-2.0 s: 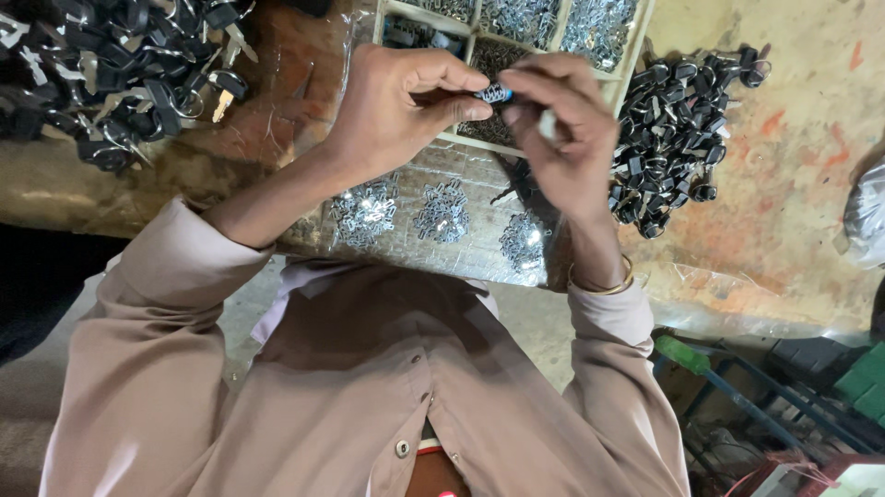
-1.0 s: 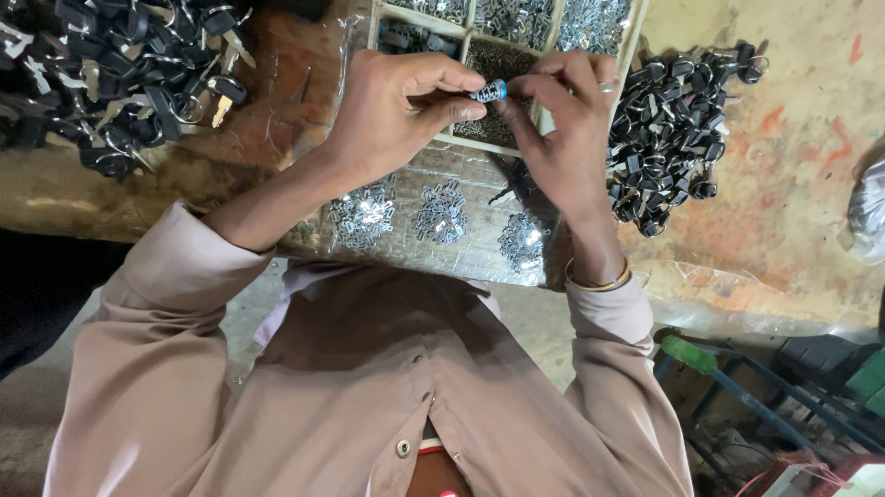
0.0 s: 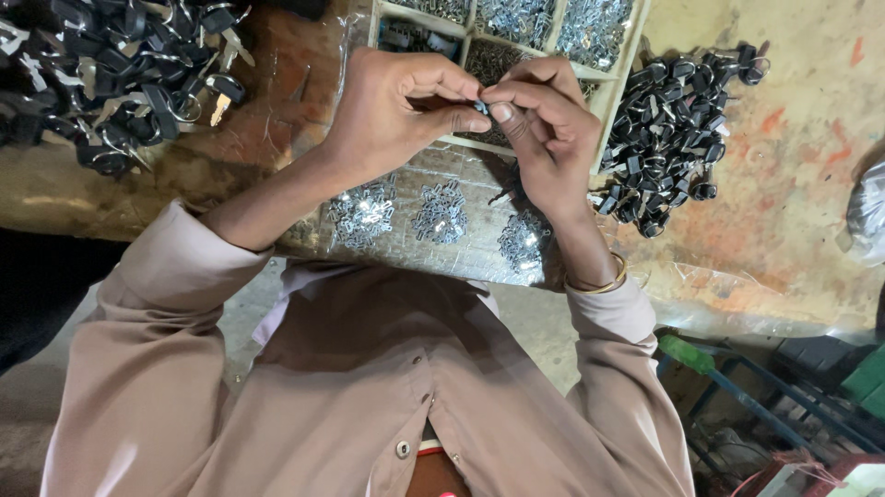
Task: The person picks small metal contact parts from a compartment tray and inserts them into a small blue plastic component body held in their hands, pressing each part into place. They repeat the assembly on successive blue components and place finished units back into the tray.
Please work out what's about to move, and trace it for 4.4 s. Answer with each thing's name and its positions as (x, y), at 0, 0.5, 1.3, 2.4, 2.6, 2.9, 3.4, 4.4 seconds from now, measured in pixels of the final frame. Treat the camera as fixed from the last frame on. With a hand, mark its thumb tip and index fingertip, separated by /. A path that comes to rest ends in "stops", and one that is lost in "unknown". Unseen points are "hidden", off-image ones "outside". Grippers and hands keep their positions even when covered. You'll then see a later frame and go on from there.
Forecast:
right hand: (490, 108)/(488, 93) (505, 105)/(509, 91) (511, 106)/(517, 87) (502, 108)/(513, 97) (509, 101)/(509, 91) (502, 98)/(502, 89) (510, 105)/(520, 94) (522, 87)/(518, 66)

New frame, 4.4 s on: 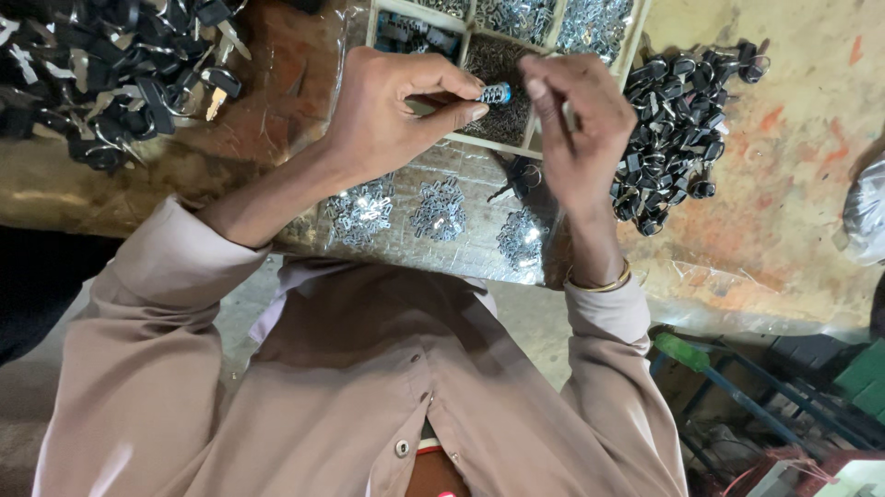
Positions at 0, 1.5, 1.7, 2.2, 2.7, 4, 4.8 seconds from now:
blue-capped lock cylinder: (494, 94) (408, 263) (416, 264) (415, 264) (366, 259) (405, 265) (412, 265)
left hand: (477, 107)/(472, 88) (396, 274)/(392, 255) (408, 278)/(403, 260) (404, 279)/(402, 265) (362, 274)/(353, 258) (397, 280)/(392, 261) (402, 279)/(398, 260)
right hand: (522, 83)/(519, 62) (453, 294)/(454, 289) (447, 284)/(448, 276) (424, 278)/(430, 265) (390, 229)/(391, 197) (418, 276)/(428, 269) (430, 277)/(432, 269)

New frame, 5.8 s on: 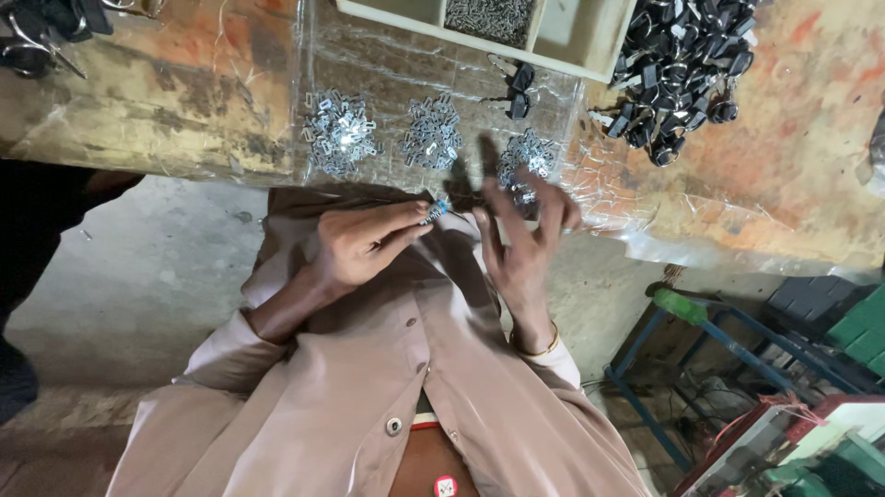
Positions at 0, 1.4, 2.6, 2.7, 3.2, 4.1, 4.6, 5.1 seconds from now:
blue-capped lock cylinder: (436, 210) (362, 189) (411, 197) (404, 194) (387, 191) (416, 223) (410, 230) (394, 210)
black-headed keys on a ring: (519, 91) (519, 91) (519, 91) (519, 91) (519, 91) (519, 91) (521, 77) (545, 139)
left hand: (422, 227)/(420, 208) (351, 208)/(343, 189) (390, 216)/(393, 200) (388, 214)/(387, 199) (377, 211)/(369, 188) (397, 244)/(400, 229) (406, 236)/(408, 219) (388, 210)/(394, 195)
right hand: (470, 216)/(482, 190) (390, 209)/(393, 174) (414, 220)/(424, 203) (409, 217)/(412, 198) (418, 216)/(417, 206) (411, 239)/(422, 212) (511, 123)/(517, 97) (523, 156)/(544, 138)

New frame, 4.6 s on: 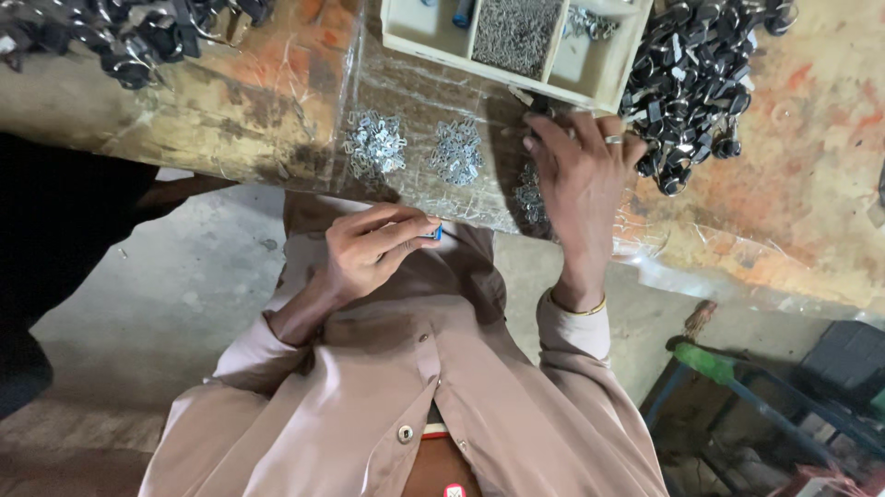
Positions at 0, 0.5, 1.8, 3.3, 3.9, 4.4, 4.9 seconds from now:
blue-capped lock cylinder: (431, 232) (418, 213) hidden hidden hidden hidden hidden
black-headed keys on a ring: (536, 105) (556, 155) hidden hidden hidden hidden hidden
blue-capped lock cylinder: hidden hidden hidden outside outside outside (502, 0)
black-headed keys on a ring: hidden hidden hidden (684, 113) (629, 148) (556, 111) (542, 111)
left hand: (427, 239)/(431, 220) (413, 214)/(419, 198) (408, 196)/(404, 168) outside (480, 8)/outside (481, 5)/outside (489, 19)/outside
right hand: (527, 143)/(533, 120) (537, 167)/(555, 150) outside (663, 104)/(678, 87) (620, 126)/(640, 145) (540, 120)/(550, 106) (531, 35)/(541, 24)

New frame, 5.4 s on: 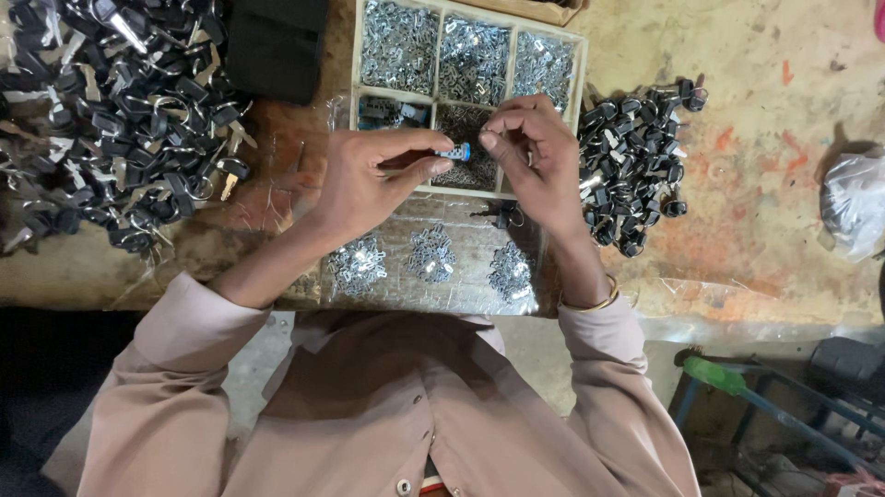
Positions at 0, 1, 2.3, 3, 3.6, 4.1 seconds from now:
right hand: (485, 139)/(488, 131) (475, 153)/(471, 139) (485, 142)/(496, 134) (461, 168)/(457, 154) (465, 161)/(464, 147) (461, 159)/(458, 146)

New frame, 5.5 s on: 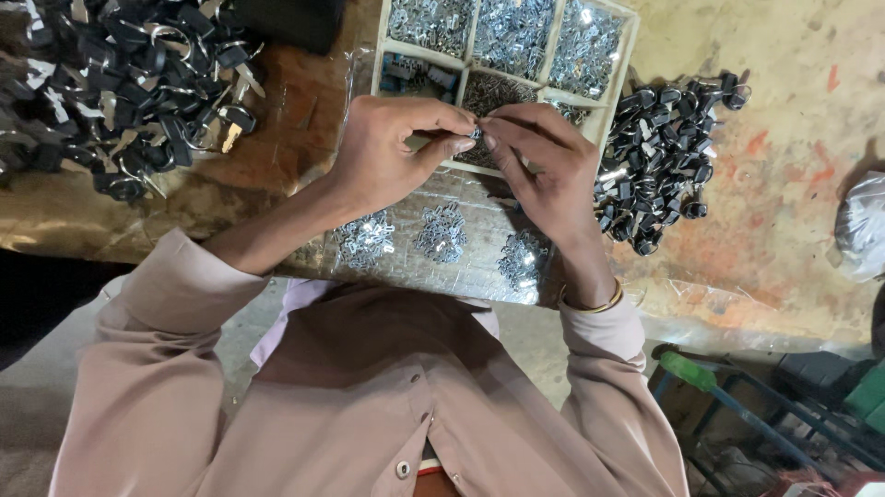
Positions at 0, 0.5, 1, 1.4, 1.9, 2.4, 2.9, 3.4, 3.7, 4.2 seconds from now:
blue-capped lock cylinder: (474, 133) (484, 130) (484, 134) (480, 134) (485, 134) (481, 137) (410, 270) (425, 291) (428, 287) (432, 287)
left hand: (467, 136)/(471, 122) (468, 136)/(468, 120) (468, 140)/(469, 123) (469, 141)/(471, 124) (467, 139)/(468, 124) (464, 146)/(464, 132) (398, 279)/(394, 260) (418, 303)/(416, 285) stops
right hand: (491, 138)/(490, 123) (508, 128)/(513, 113) (505, 127)/(508, 116) (500, 134)/(500, 120) (517, 131)/(515, 110) (520, 221)/(527, 205) (454, 297)/(477, 266) (464, 313)/(462, 300) (457, 298)/(461, 292) (442, 298)/(459, 294)

